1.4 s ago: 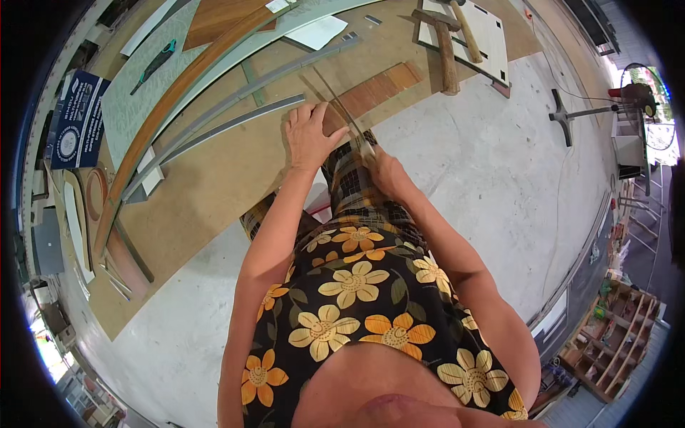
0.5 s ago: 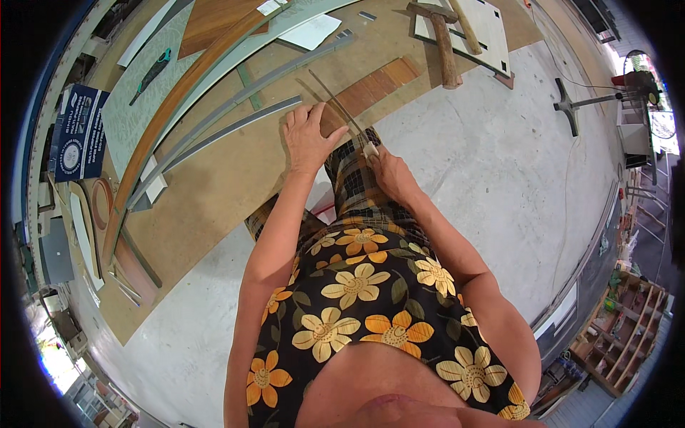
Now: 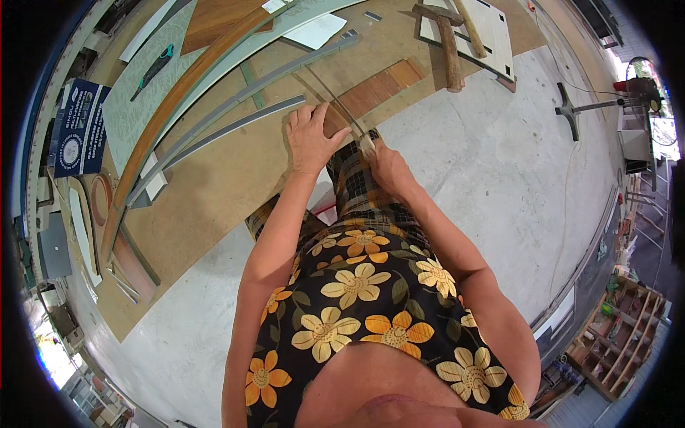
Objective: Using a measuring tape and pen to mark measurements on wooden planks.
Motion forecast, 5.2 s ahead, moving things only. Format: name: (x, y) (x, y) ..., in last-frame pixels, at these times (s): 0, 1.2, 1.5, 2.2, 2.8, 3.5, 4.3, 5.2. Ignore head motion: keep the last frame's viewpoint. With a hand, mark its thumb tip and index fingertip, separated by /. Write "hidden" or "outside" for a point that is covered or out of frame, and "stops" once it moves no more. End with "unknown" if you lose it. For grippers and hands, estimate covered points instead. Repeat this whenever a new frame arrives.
hacksaw blade with wrapped handle: (339, 105) (341, 103) (358, 126) (342, 105) (343, 103) (366, 90) (343, 115) (342, 115)
left hand: (345, 131)/(325, 105) (347, 131)/(326, 105) (346, 130)/(325, 104) (348, 130)/(327, 104) (348, 130)/(327, 105) (335, 140)/(306, 106) (345, 139)/(322, 111) (346, 138)/(322, 112)
right hand: (369, 153)/(374, 152) (371, 152)/(376, 148) (387, 177)/(390, 172) (376, 156)/(380, 152) (369, 151)/(375, 146) (388, 152)/(385, 151) (372, 165)/(376, 163) (371, 161)/(377, 160)

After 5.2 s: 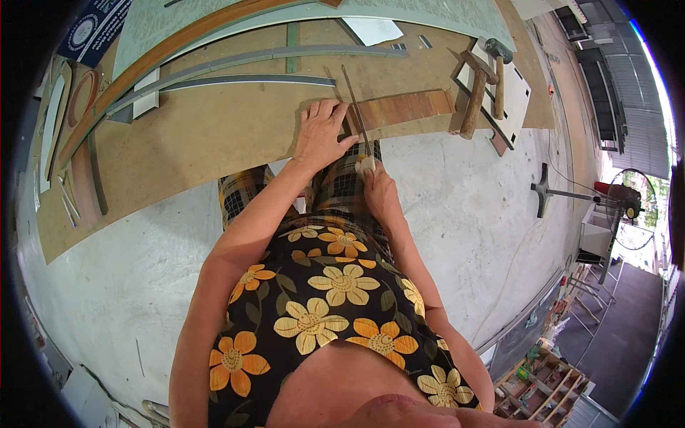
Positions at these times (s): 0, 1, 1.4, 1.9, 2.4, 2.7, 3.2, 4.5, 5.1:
hacksaw blade with wrapped handle: (358, 114) (357, 115) (363, 130) (365, 132) (364, 128) (360, 119) (358, 120) (340, 114) (343, 128)
right hand: (367, 168)/(370, 169) (370, 171)/(371, 169) (372, 189)/(373, 186) (375, 194)/(375, 191) (372, 188)/(372, 186) (368, 177)/(371, 171) (367, 178)/(369, 173) (354, 165)/(361, 160) (353, 187)/(357, 182)

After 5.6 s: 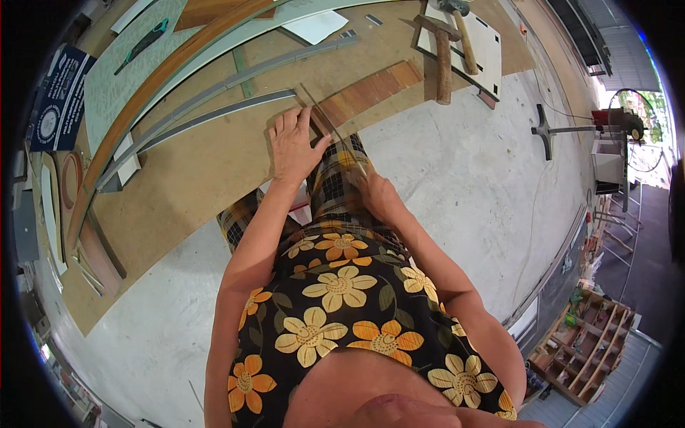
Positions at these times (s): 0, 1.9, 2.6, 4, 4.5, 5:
hacksaw blade with wrapped handle: (332, 127) (320, 107) (350, 117) (333, 113) (328, 109) (357, 116)
left hand: (326, 138)/(308, 108) (326, 137)/(307, 107) (339, 132)/(317, 103) (334, 138)/(314, 109) (333, 137)/(312, 108) (326, 134)/(308, 103)
right hand: (359, 180)/(363, 174) (346, 158)/(350, 155) (370, 173)/(362, 165) (359, 164)/(361, 159) (353, 161)/(358, 157) (377, 179)/(377, 177)

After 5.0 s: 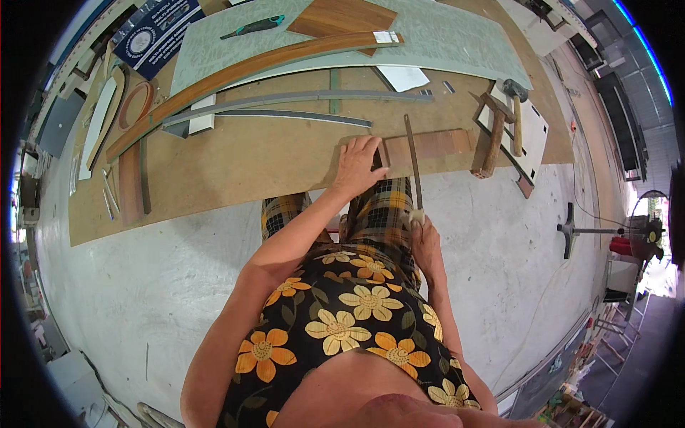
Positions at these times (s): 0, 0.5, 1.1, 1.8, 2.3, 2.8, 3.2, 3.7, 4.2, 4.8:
hacksaw blade with wrapped handle: (414, 164) (397, 150) (399, 154) (376, 164) (384, 160) (378, 155) (376, 154) (378, 155) (368, 138) (391, 140)
left hand: (383, 170)/(378, 139) (378, 164)/(377, 134) (378, 169)/(375, 137) (368, 152)/(363, 138) stops
right hand: (414, 221)/(414, 221) (401, 207)/(401, 206) (400, 209)/(400, 209) (387, 208)/(390, 209) (387, 209)/(390, 209) (387, 208)/(391, 208) (386, 209)/(389, 209) (387, 211)/(390, 210) (379, 188)/(385, 188) (392, 195)/(397, 198)

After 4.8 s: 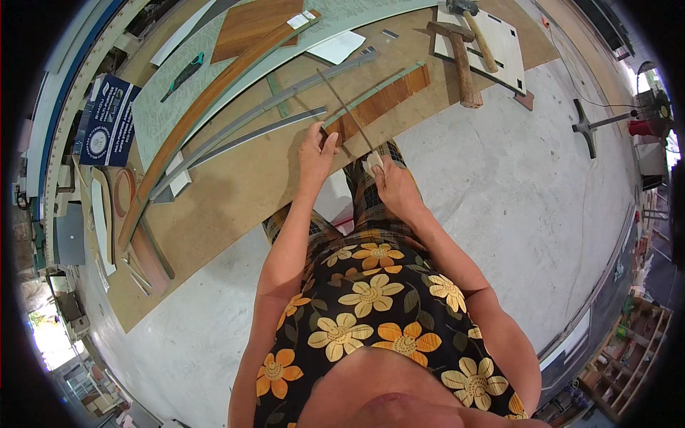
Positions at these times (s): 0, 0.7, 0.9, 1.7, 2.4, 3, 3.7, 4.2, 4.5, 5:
hacksaw blade with wrapped handle: (350, 114) (335, 128) (335, 130) (340, 138) (341, 139) (334, 132) (352, 146) (355, 147) (329, 128) (328, 127)
left hand: (335, 134)/(324, 124) (338, 151)/(314, 131) (341, 157)/(317, 132) (346, 159)/(322, 137) stops
right hand: (376, 168)/(383, 168) (369, 179)/(374, 175) (368, 180)/(374, 176) (378, 183)/(385, 181) (378, 182)/(383, 178) (372, 175)/(378, 171) (385, 185)/(393, 183) (389, 190)/(395, 184) (370, 170)/(376, 165) (368, 170)/(375, 168)

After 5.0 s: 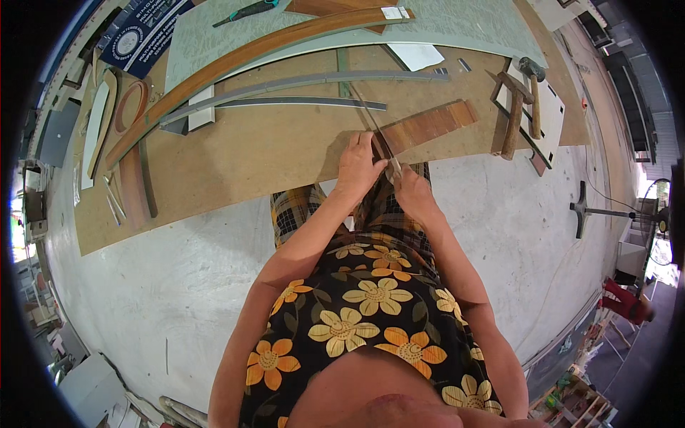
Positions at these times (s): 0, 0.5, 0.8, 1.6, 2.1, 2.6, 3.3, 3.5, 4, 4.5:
hacksaw blade with wrapped handle: (376, 124) (374, 124) (392, 150) (378, 129) (377, 130) (393, 135) (390, 146) (391, 148) (394, 151) (375, 118)
right hand: (398, 180)/(403, 181) (398, 179)/(403, 178) (408, 200)/(414, 201) (398, 180)/(404, 179) (398, 182)/(404, 183) (411, 194)/(415, 196) (410, 198)/(414, 200) (410, 199)/(415, 201) (412, 202)/(417, 203) (396, 171)/(403, 172)

